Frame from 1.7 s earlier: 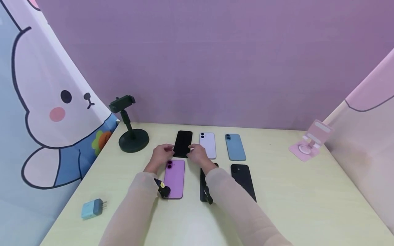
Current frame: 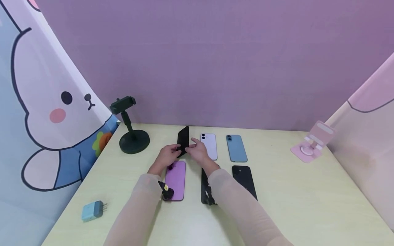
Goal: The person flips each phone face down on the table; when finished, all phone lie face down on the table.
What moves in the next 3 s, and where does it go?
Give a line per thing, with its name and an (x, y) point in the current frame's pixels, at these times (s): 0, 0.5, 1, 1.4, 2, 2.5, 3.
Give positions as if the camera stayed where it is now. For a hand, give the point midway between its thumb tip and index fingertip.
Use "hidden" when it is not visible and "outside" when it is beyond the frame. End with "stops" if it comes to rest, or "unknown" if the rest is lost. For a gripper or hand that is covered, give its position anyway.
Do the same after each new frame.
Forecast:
left hand: (179, 148) (180, 144) (180, 142) (179, 140) (176, 142) (171, 147) (170, 150)
right hand: (187, 143) (185, 142) (184, 143) (182, 144) (182, 149) stops

